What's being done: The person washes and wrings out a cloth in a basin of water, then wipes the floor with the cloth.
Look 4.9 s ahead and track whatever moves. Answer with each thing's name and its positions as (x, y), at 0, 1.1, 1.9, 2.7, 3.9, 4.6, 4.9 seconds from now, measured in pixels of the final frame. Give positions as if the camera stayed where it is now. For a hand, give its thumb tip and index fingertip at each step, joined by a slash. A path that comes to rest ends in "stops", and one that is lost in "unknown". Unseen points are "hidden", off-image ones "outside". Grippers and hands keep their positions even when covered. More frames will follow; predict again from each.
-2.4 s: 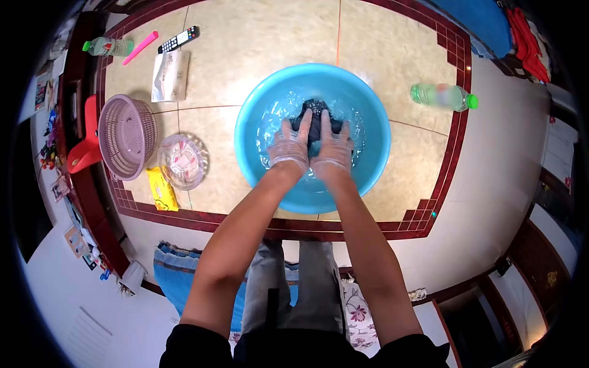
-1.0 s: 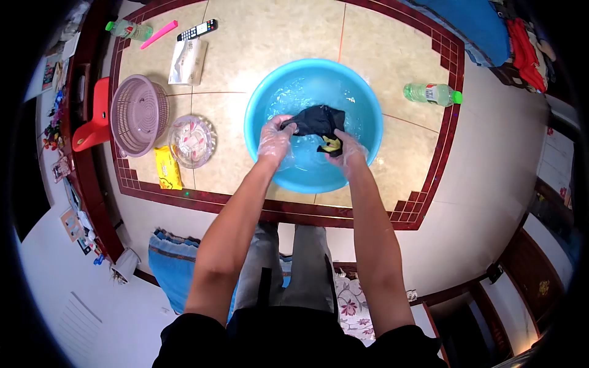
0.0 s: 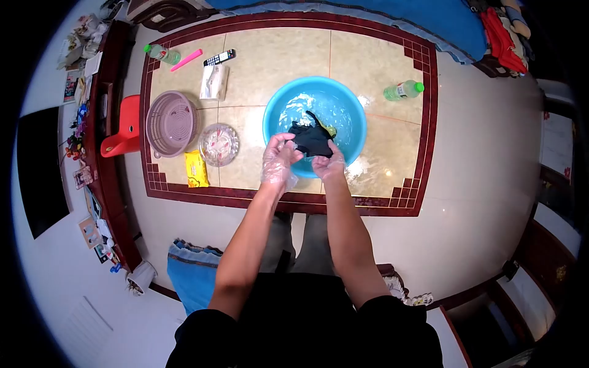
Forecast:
yellow and dark gray cloth: (312, 139) (319, 153) (310, 147) (312, 159) (317, 158) (324, 149) (323, 152)
left hand: (291, 141)/(291, 136) (315, 145)/(315, 147) (269, 138)/(273, 138) (309, 144)/(321, 151) (309, 148)/(320, 151) (319, 150)/(321, 145) (326, 150)/(327, 150)
right hand: (330, 140)/(324, 144) (330, 150)/(325, 147) (348, 143)/(348, 140) (321, 200)/(330, 193) (313, 178)/(322, 170) (331, 133)/(337, 131) (324, 137)/(327, 133)

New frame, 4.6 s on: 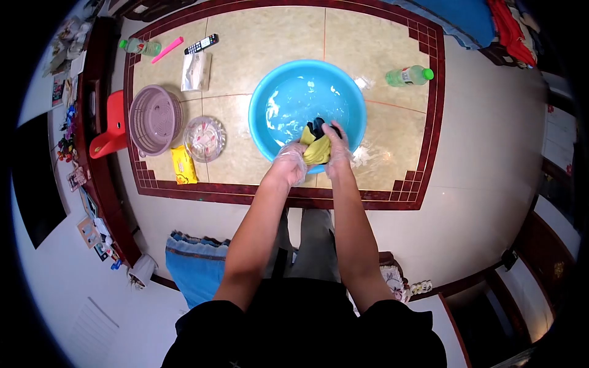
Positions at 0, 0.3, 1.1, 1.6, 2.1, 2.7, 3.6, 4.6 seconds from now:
yellow and dark gray cloth: (318, 144) (316, 148) (313, 132) (307, 129) (305, 125) (312, 121) (308, 141) (315, 118)
left hand: (311, 146)/(314, 139) (319, 148)/(320, 146) (319, 142)/(323, 137) (304, 124)/(314, 119) (318, 135)/(312, 137) (301, 142)/(299, 136) (306, 134)/(319, 144) (315, 133)/(309, 130)
right hand: (325, 126)/(332, 122) (317, 131)/(321, 124) (334, 106)/(308, 103) (329, 110)/(313, 110) (290, 109)/(304, 107) (304, 114)/(306, 119) (326, 108)/(296, 94) (314, 91)/(310, 107)

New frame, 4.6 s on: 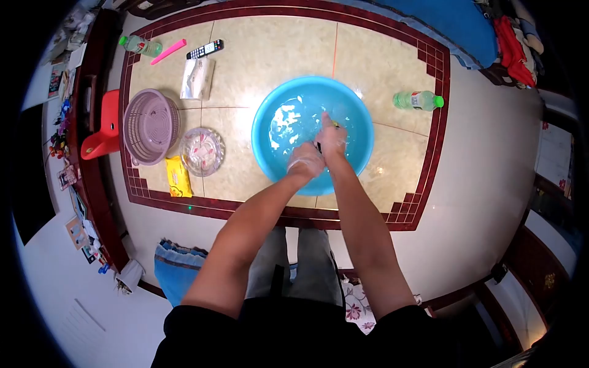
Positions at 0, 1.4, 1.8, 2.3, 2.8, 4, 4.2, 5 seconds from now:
yellow and dark gray cloth: (323, 140) (391, 167) (389, 155) (300, 199) (230, 142) (137, 330) (128, 339) (101, 334)
left hand: (321, 156)/(315, 152) (337, 208)/(335, 186) (305, 210)/(303, 201) (232, 233)/(232, 227) (217, 244)/(217, 239) (142, 338)/(136, 330) (134, 344)/(132, 340) (104, 339)/(102, 335)
right hand: (325, 113)/(319, 129) (383, 169)/(396, 165) (383, 164)/(394, 154) (294, 203)/(306, 197) (232, 151)/(233, 137) (140, 333)/(135, 323) (126, 341)/(122, 333) (99, 334)/(95, 329)

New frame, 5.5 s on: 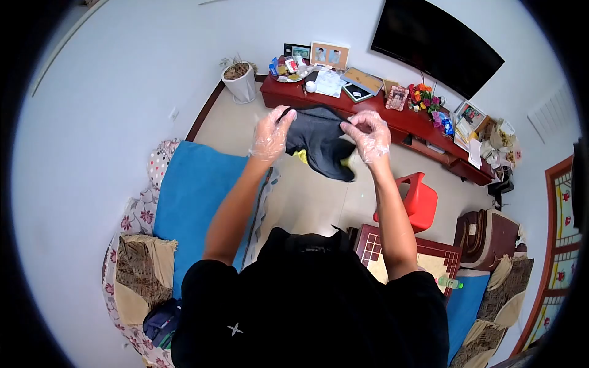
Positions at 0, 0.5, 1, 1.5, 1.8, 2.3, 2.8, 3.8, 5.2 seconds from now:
yellow and dark gray cloth: (319, 140) (299, 137) (272, 125) (271, 132) (269, 139) (276, 143) (269, 134) (261, 132) (276, 141)
left hand: (294, 114)/(293, 115) (292, 116)/(292, 111) (232, 81)/(230, 81) (255, 105)/(260, 101) (268, 118)/(272, 113) (276, 130)/(284, 112) (251, 112)/(253, 102) (259, 115)/(257, 108) (268, 123)/(272, 121)
right hand: (344, 126)/(354, 124) (300, 113)/(306, 108) (321, 142)/(329, 139) (286, 136)/(281, 126) (283, 124)/(281, 118) (282, 128)/(291, 120) (305, 126)/(312, 127) (278, 129)/(271, 118) (282, 125)/(287, 118)

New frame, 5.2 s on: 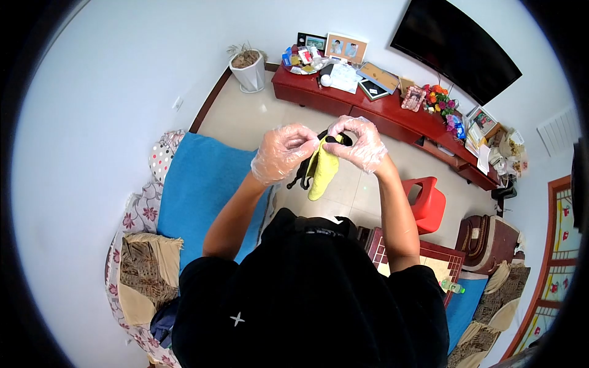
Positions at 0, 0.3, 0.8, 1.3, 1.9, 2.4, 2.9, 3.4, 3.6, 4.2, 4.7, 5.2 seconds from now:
yellow and dark gray cloth: (321, 166) (321, 164) (325, 166) (312, 156) (301, 144) (282, 149) (256, 135) (302, 85) (315, 81) (335, 51) (353, 57) (327, 45)
left hand: (313, 144)/(317, 141) (317, 148)/(317, 146) (325, 156)/(312, 141) (309, 140)/(296, 131) (296, 134)/(284, 119) (265, 138)/(261, 123) (262, 110)/(252, 103) (298, 80)/(292, 71) (313, 65)/(306, 58) (309, 46)/(308, 31) (339, 41)/(336, 39) (299, 17)/(298, 20)
right hand: (328, 146)/(334, 137) (328, 148)/(334, 139) (324, 149)/(332, 139) (330, 154)/(334, 138) (308, 147)/(310, 118) (297, 136)/(282, 138) (291, 137)/(295, 126) (302, 93)/(303, 82) (312, 89)/(309, 83) (343, 48)/(338, 49) (339, 42)/(343, 49) (361, 63)/(361, 60)

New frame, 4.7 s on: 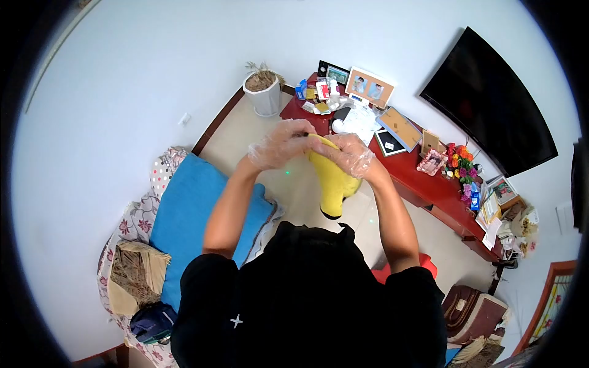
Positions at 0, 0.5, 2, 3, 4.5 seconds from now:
yellow and dark gray cloth: (332, 174) (299, 149) (300, 192) (234, 121) (239, 152)
left hand: (316, 147)/(316, 138) (255, 110)/(256, 113) (278, 181)/(277, 173) (222, 129)/(221, 129) (247, 152)/(237, 149)
right hand: (316, 150)/(325, 152) (352, 168)/(353, 162) (322, 193)/(326, 181) (245, 116)/(245, 114) (252, 149)/(250, 149)

